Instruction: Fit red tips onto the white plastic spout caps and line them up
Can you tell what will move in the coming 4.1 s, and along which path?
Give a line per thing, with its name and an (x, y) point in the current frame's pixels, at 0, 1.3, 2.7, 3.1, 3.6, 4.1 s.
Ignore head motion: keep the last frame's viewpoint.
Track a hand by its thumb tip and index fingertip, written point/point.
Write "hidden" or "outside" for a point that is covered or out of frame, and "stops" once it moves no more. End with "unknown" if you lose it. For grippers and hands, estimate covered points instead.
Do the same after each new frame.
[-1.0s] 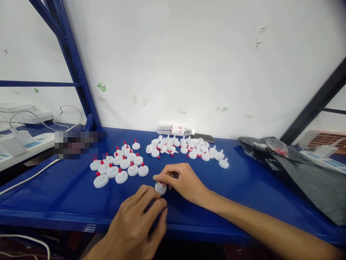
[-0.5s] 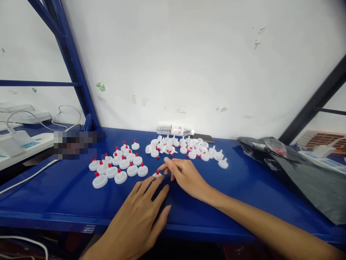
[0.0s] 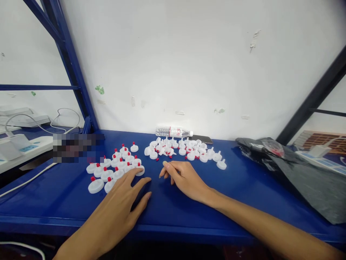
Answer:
white spout cap: hidden hidden (150, 191) (150, 192) (156, 180) (128, 175)
small red tip: hidden hidden (167, 158) (150, 186) (156, 173) (128, 171)
left hand: (148, 196)/(151, 179) (146, 188)/(150, 180) (156, 194)/(156, 175) (153, 193)/(152, 166) (160, 206)/(170, 202) (154, 191)/(152, 179)
right hand: (165, 162)/(160, 178) (183, 151)/(174, 149) (168, 160)/(166, 161) (153, 189)/(148, 188) (156, 175)/(153, 174) (174, 155)/(167, 152)

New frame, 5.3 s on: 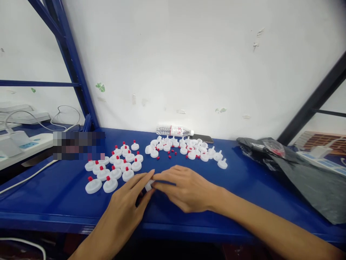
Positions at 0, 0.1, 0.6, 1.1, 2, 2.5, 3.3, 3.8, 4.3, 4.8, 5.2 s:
white spout cap: (149, 185) (149, 183) (153, 184) (150, 166) (161, 173) (162, 174) (162, 179) (169, 158) (134, 149) (134, 151) (135, 152)
small red tip: hidden hidden hidden hidden (174, 151) (165, 163) (165, 169) (167, 151) (129, 143) (132, 147) (130, 147)
left hand: (152, 186)/(156, 171) (153, 186)/(153, 172) (155, 185)/(160, 178) (148, 160)/(155, 162) (162, 169)/(164, 164) (164, 170)/(165, 161) (166, 176)/(163, 163) (157, 172)/(157, 163) (160, 181)/(161, 175) (161, 183)/(165, 180) (161, 183)/(165, 181)
right hand: (166, 191)/(152, 189) (171, 171)/(160, 170) (172, 159)/(169, 156) (159, 190)/(160, 183) (174, 154)/(169, 155) (166, 162)/(156, 164) (164, 169)/(158, 178) (168, 150)/(164, 154) (128, 147)/(131, 148) (131, 151)/(134, 151) (145, 154)/(144, 148)

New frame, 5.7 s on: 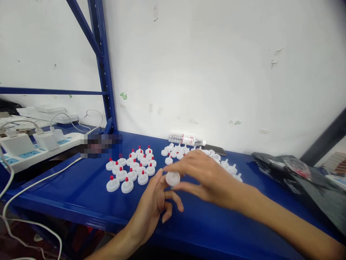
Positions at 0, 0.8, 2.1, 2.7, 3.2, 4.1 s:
white spout cap: (173, 178) (169, 186) (179, 195) (176, 188) (178, 189) (164, 141)
small red tip: hidden hidden hidden (188, 156) (181, 177) (164, 135)
left hand: (167, 171)/(182, 179) (175, 181)/(178, 183) (191, 199)/(187, 187) (183, 190)/(181, 178) (183, 186)/(172, 165) (179, 189)/(173, 170)
right hand: (174, 187)/(164, 172) (183, 164)/(183, 163) (191, 162)/(184, 159) (193, 160)/(186, 157) (183, 180)/(176, 179) (164, 138)/(162, 136)

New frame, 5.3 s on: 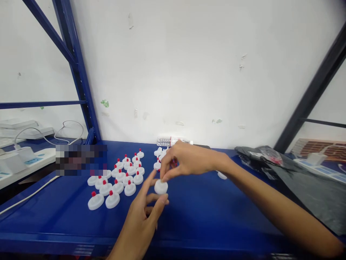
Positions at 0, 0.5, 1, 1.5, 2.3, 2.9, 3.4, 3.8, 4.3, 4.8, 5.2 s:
white spout cap: (161, 187) (166, 198) (167, 196) (163, 192) (151, 155) (145, 163) stops
white spout cap: hidden hidden hidden hidden hidden hidden hidden hidden hidden (176, 153) (166, 195)
small red tip: hidden hidden (175, 161) (167, 175) (151, 149) (145, 157) stops
left hand: (167, 190)/(156, 173) (174, 201)/(172, 187) (174, 199)/(168, 184) (169, 193)/(167, 183) (165, 192)/(169, 184) (165, 194)/(170, 184) (164, 195)/(170, 189) (164, 194)/(167, 186) (165, 193)/(168, 186) (164, 192)/(162, 178) (170, 199)/(169, 187)
right hand: (164, 179)/(164, 182) (179, 161)/(180, 162) (178, 163)/(177, 164) (170, 181)/(164, 178) (151, 153)/(150, 151) (153, 151)/(155, 149) (161, 152)/(161, 149) (170, 158)/(174, 155) (175, 156)/(177, 153) (169, 157)/(177, 154) (155, 213)/(165, 200)

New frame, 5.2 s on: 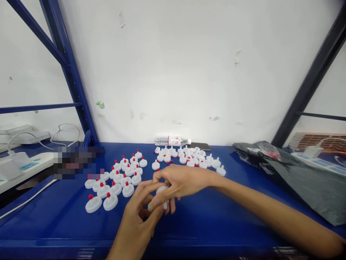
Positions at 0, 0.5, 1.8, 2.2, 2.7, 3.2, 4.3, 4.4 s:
white spout cap: (162, 195) (164, 196) (162, 198) (155, 180) (142, 194) stops
white spout cap: (156, 165) (156, 165) (156, 165) (156, 165) (157, 163) (159, 161) (162, 201) (162, 201)
small red tip: hidden hidden (159, 187) (155, 174) (143, 188) stops
left hand: (167, 199)/(166, 187) (170, 198)/(168, 189) (169, 195)/(169, 195) (176, 211)/(173, 239) (175, 213)/(177, 238) (169, 202)/(173, 192) (169, 204)/(167, 189) (170, 204)/(168, 189)
right hand: (150, 214)/(161, 200) (160, 164)/(167, 173) (159, 200)/(155, 195) (153, 179)/(151, 176) (148, 170)/(146, 166) (159, 157)/(154, 154) (177, 165)/(176, 168) (172, 163)/(169, 163)

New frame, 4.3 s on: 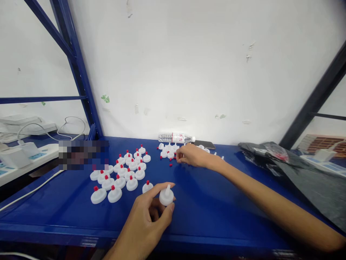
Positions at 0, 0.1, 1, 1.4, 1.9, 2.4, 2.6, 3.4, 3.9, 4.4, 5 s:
white spout cap: (167, 196) (167, 196) (166, 175) (156, 173) stops
white spout cap: (171, 155) (171, 155) hidden hidden (171, 155) (170, 178) (168, 195) (171, 198) (168, 197) (166, 159) (158, 169)
small red tip: (178, 160) (174, 157) (165, 165) (155, 167) stops
small red tip: hidden hidden hidden hidden hidden hidden hidden (173, 157) (168, 188) (167, 153) (159, 163)
left hand: (174, 200)/(172, 185) (174, 199)/(172, 184) (178, 198)/(169, 179) (177, 202)/(179, 218) (177, 202)/(179, 221) (171, 193)/(159, 170) (177, 197)/(174, 189) (179, 199)/(174, 187) (176, 197)/(174, 189) (173, 196)/(175, 188) (174, 199)/(179, 193)
right hand: (182, 162)/(180, 164) (176, 159)/(174, 159) (166, 171)/(162, 167) (153, 169)/(153, 168) (170, 149)/(170, 149) (171, 174)/(170, 173) (167, 185)/(163, 186) (173, 159)/(173, 160) (170, 189)/(168, 194) (166, 157)/(167, 159) (160, 150)/(158, 149)

